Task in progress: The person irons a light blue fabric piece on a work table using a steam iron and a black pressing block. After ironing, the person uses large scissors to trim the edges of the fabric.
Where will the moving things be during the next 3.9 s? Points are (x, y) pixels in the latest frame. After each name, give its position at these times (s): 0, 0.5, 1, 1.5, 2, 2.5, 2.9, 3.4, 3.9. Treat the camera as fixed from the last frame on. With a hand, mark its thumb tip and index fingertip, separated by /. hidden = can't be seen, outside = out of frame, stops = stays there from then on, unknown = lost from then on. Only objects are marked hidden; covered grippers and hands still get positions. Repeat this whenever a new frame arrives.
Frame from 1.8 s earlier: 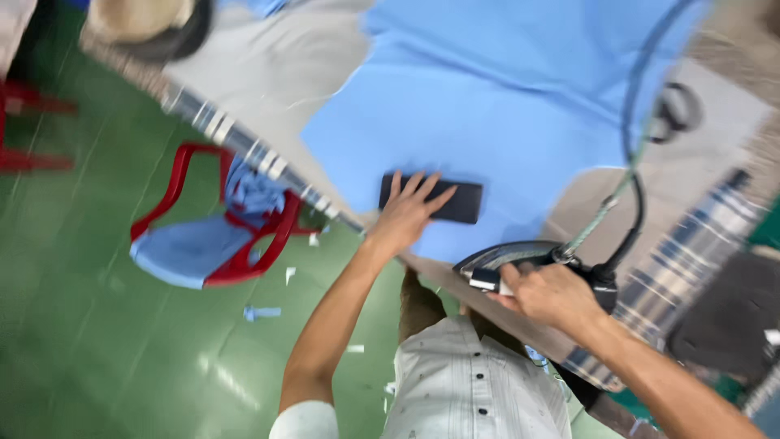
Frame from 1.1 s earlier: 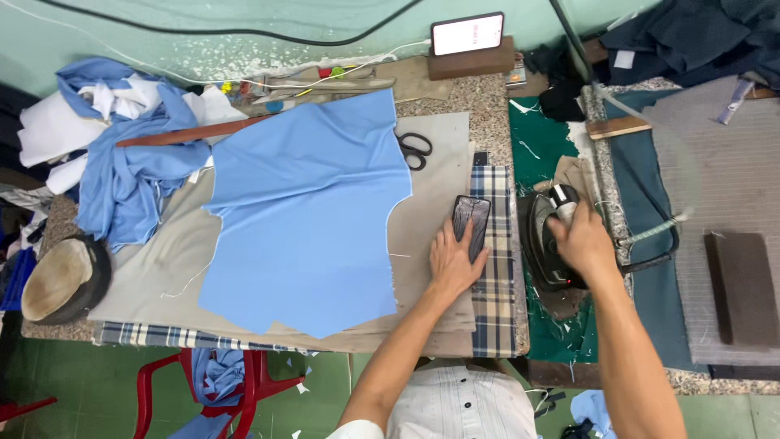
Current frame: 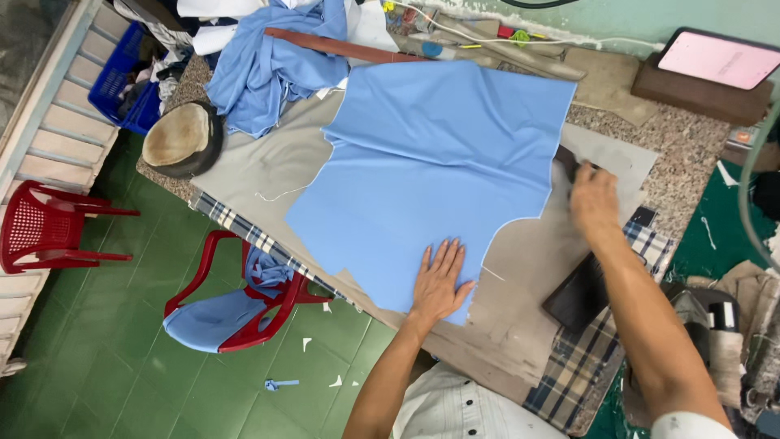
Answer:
large black scissors: (570, 165) (564, 251) (457, 275) (426, 273) (468, 337) (473, 419) (443, 381) (442, 371) (441, 369)
left hand: (475, 284)/(463, 250) (470, 283)/(463, 251) (416, 251)/(415, 224) (343, 183)/(337, 160) (364, 231)/(367, 205) (460, 332)/(470, 300) (440, 327)/(447, 304) (443, 319)/(446, 321) (444, 322)/(448, 322)
right hand: (577, 206)/(588, 169) (548, 281)/(559, 283) (456, 307)/(469, 312) (412, 307)/(429, 302) (442, 358)/(446, 358) outside (436, 423)/(422, 418) (421, 406)/(419, 401) (416, 399)/(417, 404)

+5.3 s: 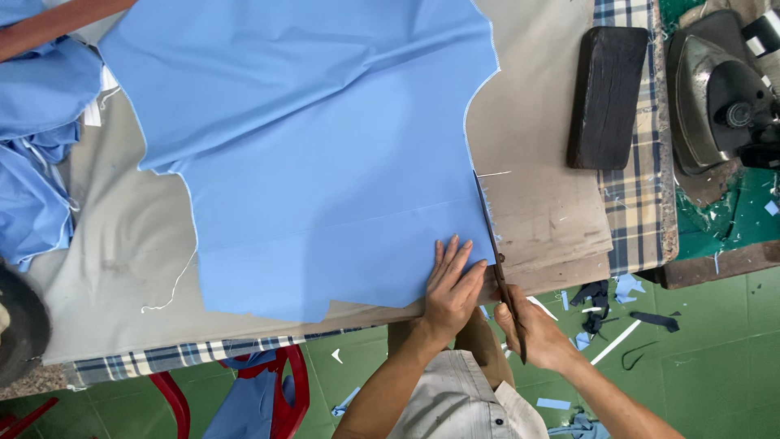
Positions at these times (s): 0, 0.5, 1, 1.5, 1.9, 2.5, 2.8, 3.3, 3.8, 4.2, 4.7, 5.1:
large black scissors: (498, 262) (495, 247) (491, 242) (482, 237) (514, 314) outside (466, 433) (480, 279) (495, 185) (596, 352) (496, 353) (516, 289)
left hand: (483, 269)/(484, 263) (479, 269)/(482, 263) (477, 266)/(480, 261) (478, 264)/(478, 258) (500, 287)/(497, 252) (616, 380)/(593, 404) (474, 318)/(492, 289) (408, 299)/(419, 257) (453, 262)/(465, 218) (496, 267)/(502, 220) (336, 233)/(324, 190) (413, 276)/(407, 236)
right hand: (496, 306)/(491, 298) (493, 284)/(489, 290) (485, 277)/(482, 293) (476, 268)/(472, 288) (511, 348)/(497, 354) outside outside/(429, 423) (477, 323)/(500, 298) (491, 228)/(515, 201) (549, 382)/(583, 375) (458, 378)/(467, 374) (483, 332)/(492, 325)

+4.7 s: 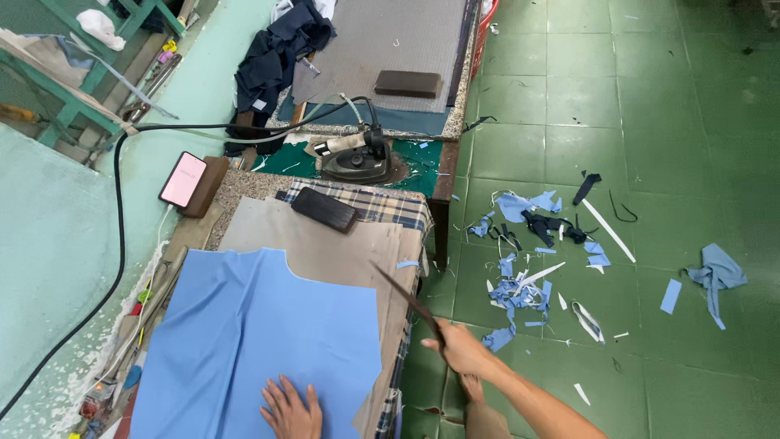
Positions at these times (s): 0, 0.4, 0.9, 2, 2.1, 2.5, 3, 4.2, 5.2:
large black scissors: (417, 307) (373, 278) (339, 263) (353, 347) (353, 365) (351, 434) outside outside outside
left hand: (311, 381)/(282, 372) (369, 344)/(339, 334) (337, 333)/(307, 335) (321, 375)/(298, 370) (298, 400)/(277, 391) outside outside outside outside
right hand: (422, 340)/(431, 335) (390, 308)/(398, 302) (371, 276)/(371, 264) (376, 362)/(384, 349) (373, 382)/(383, 367) outside outside outside outside

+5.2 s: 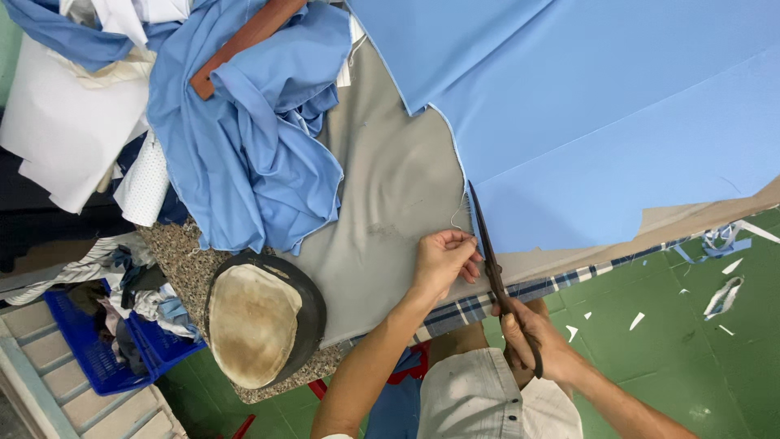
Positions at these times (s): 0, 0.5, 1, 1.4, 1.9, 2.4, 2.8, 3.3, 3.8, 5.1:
large black scissors: (494, 270) (496, 249) (494, 234) (492, 228) (489, 217) (775, 209) outside outside (720, 298) (667, 262)
left hand: (477, 239)/(478, 244) (477, 240)/(477, 243) (478, 241)/(478, 242) (478, 242)/(478, 241) (477, 241)/(477, 239) (441, 226)/(399, 196) (527, 222)/(490, 193) (532, 229)/(500, 203) (664, 213)/(678, 156) (710, 200)/(726, 191)
right hand: (505, 317)/(488, 317) (505, 292)/(497, 302) (512, 269)/(500, 293) (511, 257)/(500, 289) (506, 245)/(502, 278) (748, 265)/(723, 247) outside outside (774, 360)/(710, 352) (638, 290)/(626, 271)

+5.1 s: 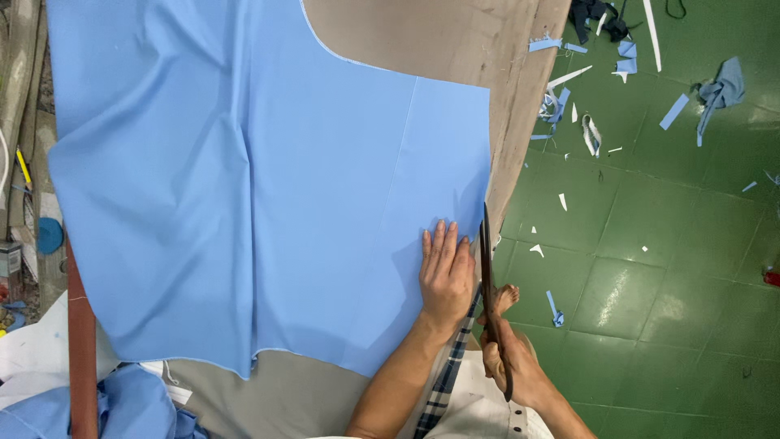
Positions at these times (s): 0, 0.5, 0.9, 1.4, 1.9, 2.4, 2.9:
large black scissors: (489, 290) (490, 285) (487, 280) (487, 254) (486, 247) (485, 222) (486, 201)
right hand: (487, 338)/(476, 316) (484, 328)/(473, 320) (482, 326)/(476, 323) (484, 300)/(471, 291) (482, 292)/(470, 284) (474, 264)/(470, 272) (476, 242)/(470, 255)

